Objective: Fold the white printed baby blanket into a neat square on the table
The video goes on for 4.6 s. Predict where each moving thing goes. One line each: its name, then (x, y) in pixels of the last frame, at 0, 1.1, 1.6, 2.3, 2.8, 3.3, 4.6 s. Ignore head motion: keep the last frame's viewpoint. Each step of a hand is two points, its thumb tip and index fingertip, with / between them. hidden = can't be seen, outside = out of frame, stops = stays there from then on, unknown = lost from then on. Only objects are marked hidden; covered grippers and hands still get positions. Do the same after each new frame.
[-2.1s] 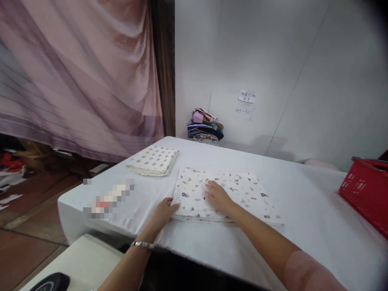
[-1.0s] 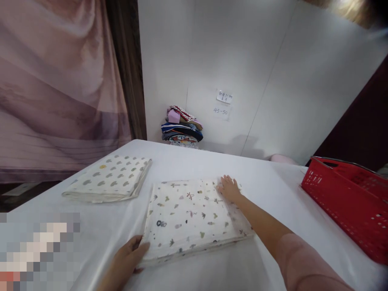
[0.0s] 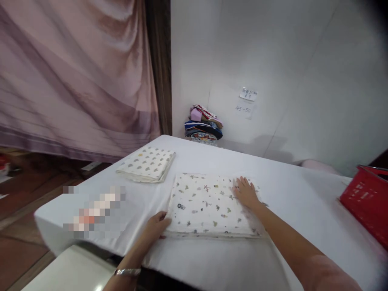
white printed baby blanket: (212, 204) (224, 209) (223, 208) (221, 208) (222, 208) (222, 208) (215, 204)
left hand: (170, 221)/(172, 216) (171, 223)/(172, 220) (167, 206)/(172, 207) (167, 209)/(171, 204) (167, 208)/(171, 207) (169, 206)/(170, 208) (176, 200)/(170, 199)
right hand: (234, 188)/(237, 180) (193, 207)/(193, 198) (175, 206)/(175, 210) (173, 207)/(173, 212) (173, 210)/(170, 213) (179, 226)/(173, 219) (225, 206)/(225, 194)

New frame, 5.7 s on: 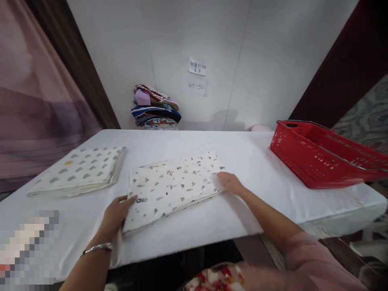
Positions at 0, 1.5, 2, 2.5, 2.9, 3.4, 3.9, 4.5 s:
white printed baby blanket: (176, 186) (179, 185) (180, 185) (190, 187) (186, 189) (190, 188) stops
right hand: (220, 179)/(216, 178) (231, 183)/(236, 185) (232, 184)/(235, 185) (240, 181)/(240, 177) (242, 183)/(241, 175) (223, 197)/(219, 186) (202, 194)/(199, 183) (178, 176)/(181, 168)

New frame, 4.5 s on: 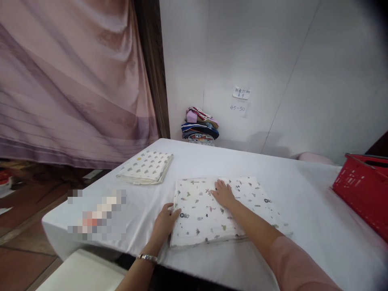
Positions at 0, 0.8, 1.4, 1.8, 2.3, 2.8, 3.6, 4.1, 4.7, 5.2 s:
white printed baby blanket: (221, 209) (214, 209) (222, 208) (226, 208) (227, 208) (227, 207) (222, 208) (220, 207) (220, 207) (243, 203)
left hand: (178, 209)/(173, 205) (178, 208)/(173, 205) (178, 210)/(175, 206) (178, 211)/(175, 207) (178, 211)/(175, 206) (178, 212)/(175, 207) (178, 210)/(174, 206) (179, 209)/(174, 206) (180, 208)/(174, 205) (231, 181)/(223, 171)
right hand: (212, 190)/(215, 183) (239, 184)/(243, 177) (211, 190)/(213, 180) (179, 198)/(182, 186) (181, 197)/(182, 187) (174, 194)/(176, 185) (189, 194)/(194, 183) (193, 194)/(197, 184) (197, 196)/(198, 188) (239, 185)/(230, 185)

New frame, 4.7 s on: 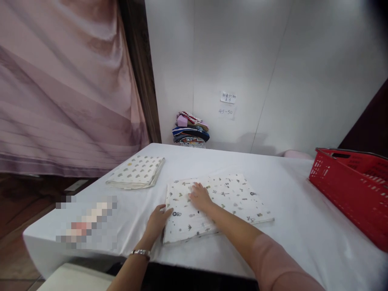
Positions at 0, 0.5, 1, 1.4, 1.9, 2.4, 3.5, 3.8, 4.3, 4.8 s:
white printed baby blanket: (211, 204) (230, 197) (236, 194) (237, 197) (229, 198) (212, 201) (211, 205) (211, 154) (208, 195) (208, 202)
left hand: (172, 208)/(166, 206) (219, 177)/(211, 170) (259, 216)/(259, 203) (225, 209)/(227, 206) (194, 191)/(199, 193) unknown
right hand: (189, 195)/(190, 188) (226, 180)/(218, 182) (256, 193)/(246, 198) (252, 201)/(247, 195) (213, 191)/(206, 177) (166, 230)/(167, 217) (243, 176)/(241, 173) (256, 144)/(256, 142) (261, 204)/(251, 204) (268, 227)/(253, 221)

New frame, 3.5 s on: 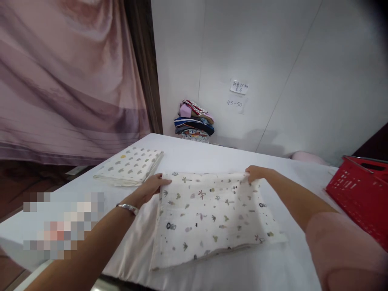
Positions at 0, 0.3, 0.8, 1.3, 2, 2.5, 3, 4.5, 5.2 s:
white printed baby blanket: (211, 214) (217, 157) (208, 204) (208, 211) (212, 210) (209, 210) (210, 211) (243, 205) (241, 206)
left hand: (173, 180)/(170, 176) (171, 138)/(167, 130) (152, 220)/(160, 213) (138, 250)/(152, 237) (159, 212)/(154, 206) (159, 211)/(155, 211) (161, 209)/(158, 212) (241, 216)/(237, 204) (239, 226)/(238, 210)
right hand: (250, 182)/(248, 178) (273, 148)/(273, 145) (271, 220)/(259, 218) (278, 250)/(260, 238) (208, 198)/(210, 188) (202, 188)/(207, 179) (201, 192)/(205, 183) (256, 197)/(254, 191) (253, 192)/(254, 191)

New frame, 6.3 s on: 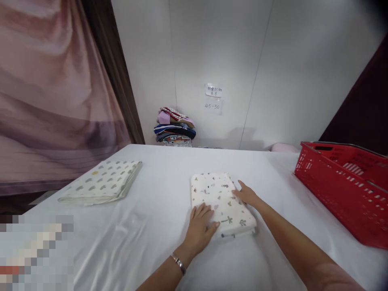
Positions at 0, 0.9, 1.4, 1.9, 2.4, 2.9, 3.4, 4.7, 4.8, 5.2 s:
white printed baby blanket: (219, 203) (218, 202) (200, 204) (201, 204) (193, 203) stops
left hand: (218, 225)/(216, 213) (201, 239)/(211, 222) (163, 208)/(168, 201) (173, 204)/(168, 195) (207, 210)/(209, 207) (224, 210)/(224, 211) (225, 209)/(224, 209) (225, 206)/(225, 208) (225, 207)/(225, 208) (226, 210)/(227, 210)

